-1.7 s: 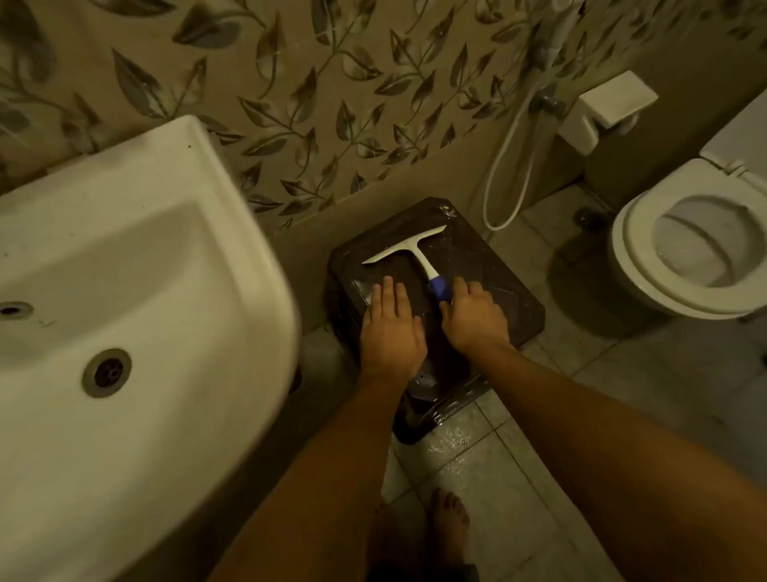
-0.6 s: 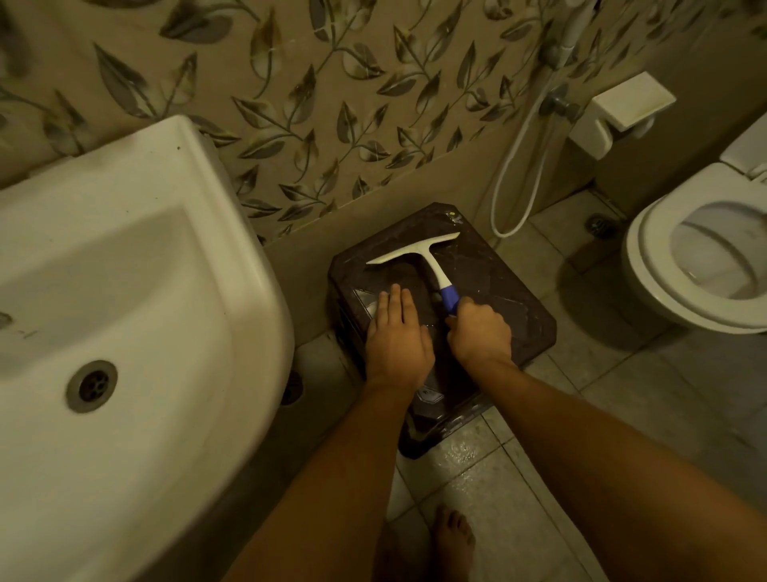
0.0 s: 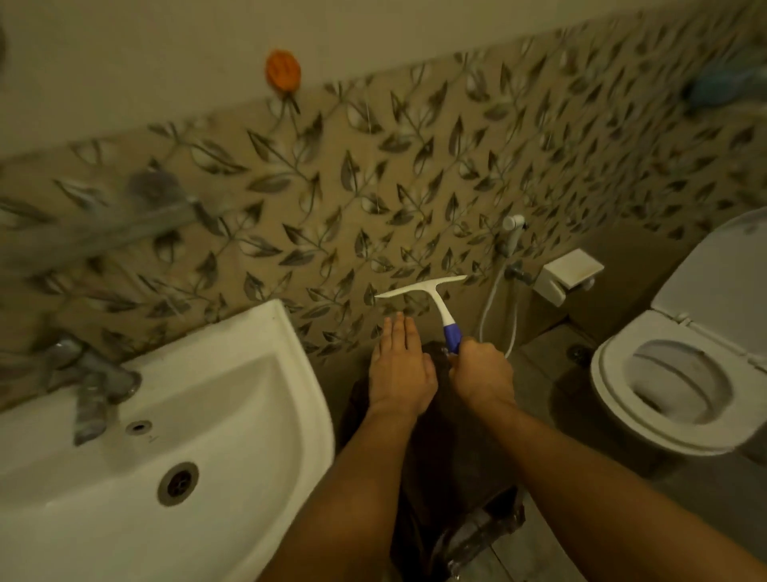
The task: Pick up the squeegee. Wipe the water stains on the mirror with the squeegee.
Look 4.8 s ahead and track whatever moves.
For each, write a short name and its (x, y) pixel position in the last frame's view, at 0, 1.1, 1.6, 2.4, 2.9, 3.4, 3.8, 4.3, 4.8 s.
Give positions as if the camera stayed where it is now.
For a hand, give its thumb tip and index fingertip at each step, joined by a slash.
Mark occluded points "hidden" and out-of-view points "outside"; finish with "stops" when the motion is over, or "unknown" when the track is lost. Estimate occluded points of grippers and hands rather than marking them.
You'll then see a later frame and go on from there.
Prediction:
white squeegee with blue handle: (445, 313) outside outside hidden hidden hidden hidden hidden hidden
left hand: (426, 349)/(405, 311) outside outside unknown
right hand: (450, 358)/(462, 349) outside outside unknown

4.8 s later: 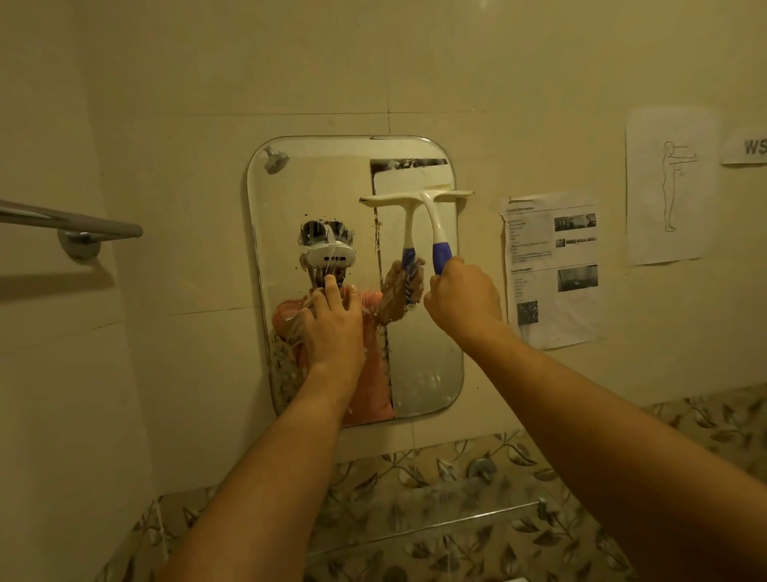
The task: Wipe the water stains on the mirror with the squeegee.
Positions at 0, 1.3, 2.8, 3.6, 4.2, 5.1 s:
white squeegee with blue handle: (436, 228) (415, 230) (424, 239) (418, 167) (432, 223) (427, 163)
right hand: (432, 284)/(449, 268) (428, 285)/(439, 255) (421, 286)/(443, 253) (417, 203)/(426, 156) (428, 255)/(444, 216) (428, 202)/(439, 151)

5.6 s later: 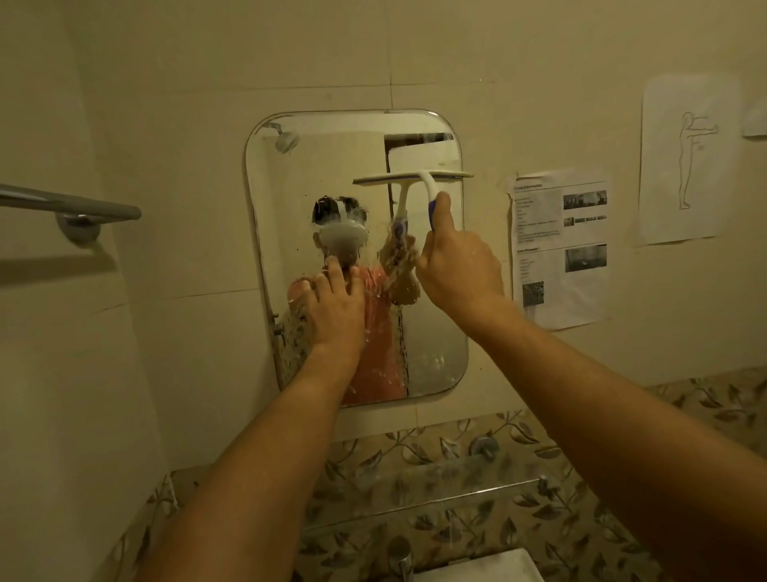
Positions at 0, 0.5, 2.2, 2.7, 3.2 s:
white squeegee with blue handle: (433, 196) (440, 262) hidden hidden (319, 168)
right hand: (426, 234)/(447, 191) (437, 308)/(458, 260) unknown

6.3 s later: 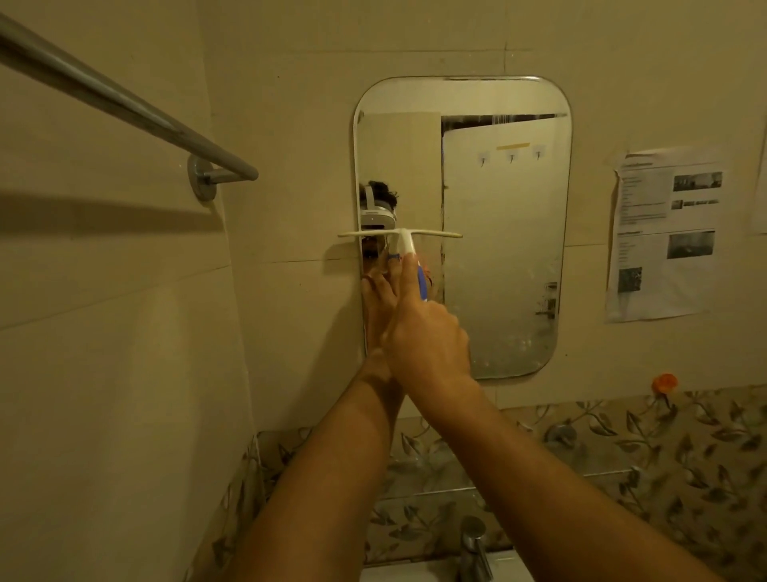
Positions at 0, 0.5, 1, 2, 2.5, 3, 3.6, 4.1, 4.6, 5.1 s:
white squeegee with blue handle: hidden (442, 140) (435, 185) (414, 127) (441, 137) (470, 148) (483, 194) (476, 241) (411, 143) (445, 257)

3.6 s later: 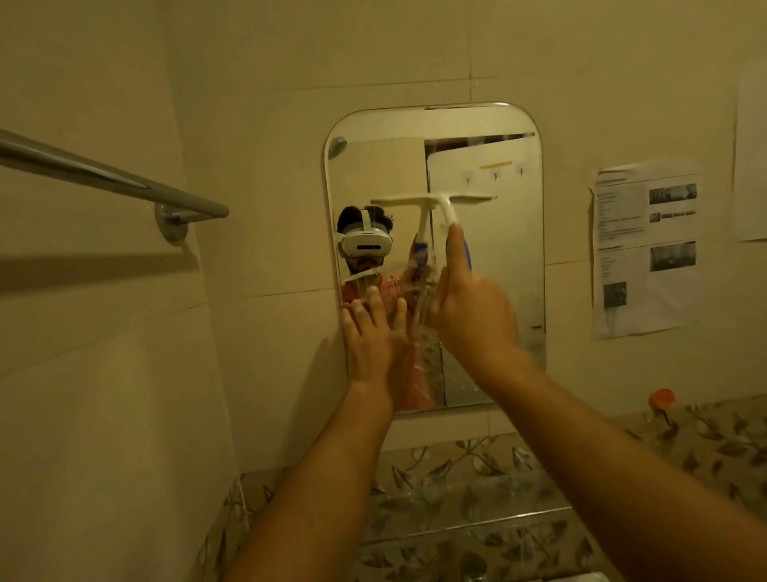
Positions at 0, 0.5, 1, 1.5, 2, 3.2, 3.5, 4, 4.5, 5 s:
white squeegee with blue handle: (452, 221) (447, 268) (377, 175) (420, 284) (410, 153) (513, 215) (546, 165) (550, 138) (530, 129) (552, 184)
left hand: (408, 341)/(397, 289) (405, 345)/(393, 296) (397, 349)/(395, 298) (408, 357)/(396, 293) (393, 350)/(394, 302) (416, 343)/(399, 290) (394, 281)/(376, 247) (384, 244)/(362, 214) (378, 244)/(360, 221) (370, 238)/(360, 231)
right hand: (436, 280)/(464, 219) (437, 324)/(461, 266) (391, 223)/(389, 165) (431, 360)/(435, 289) (422, 197)/(429, 138) (510, 271)/(531, 214) (541, 224)/(567, 166) (540, 191)/(567, 134) (535, 170)/(545, 114) (545, 237)/(570, 185)

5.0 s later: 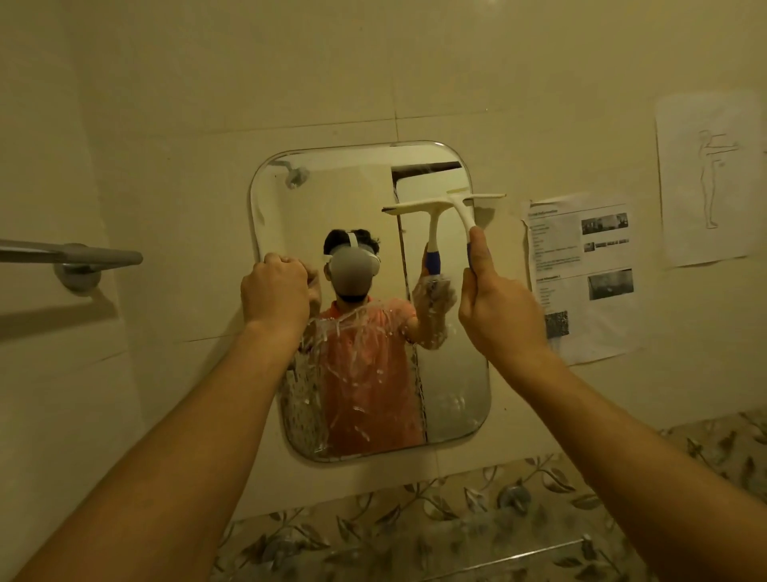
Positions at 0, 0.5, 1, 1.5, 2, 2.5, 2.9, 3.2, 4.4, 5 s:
white squeegee with blue handle: (469, 223) (479, 295) (475, 303) (445, 202) (445, 333) (404, 191) (404, 232) (406, 328) (472, 348) (470, 390)
right hand: (467, 276)/(485, 224) (472, 353)/(498, 304) (466, 356)/(488, 306) (442, 233)/(460, 189) (435, 385)/(454, 334) (401, 221)/(413, 175) (395, 274)/(417, 223) (391, 374)/(417, 321) (453, 384)/(483, 350) (449, 429)/(480, 392)

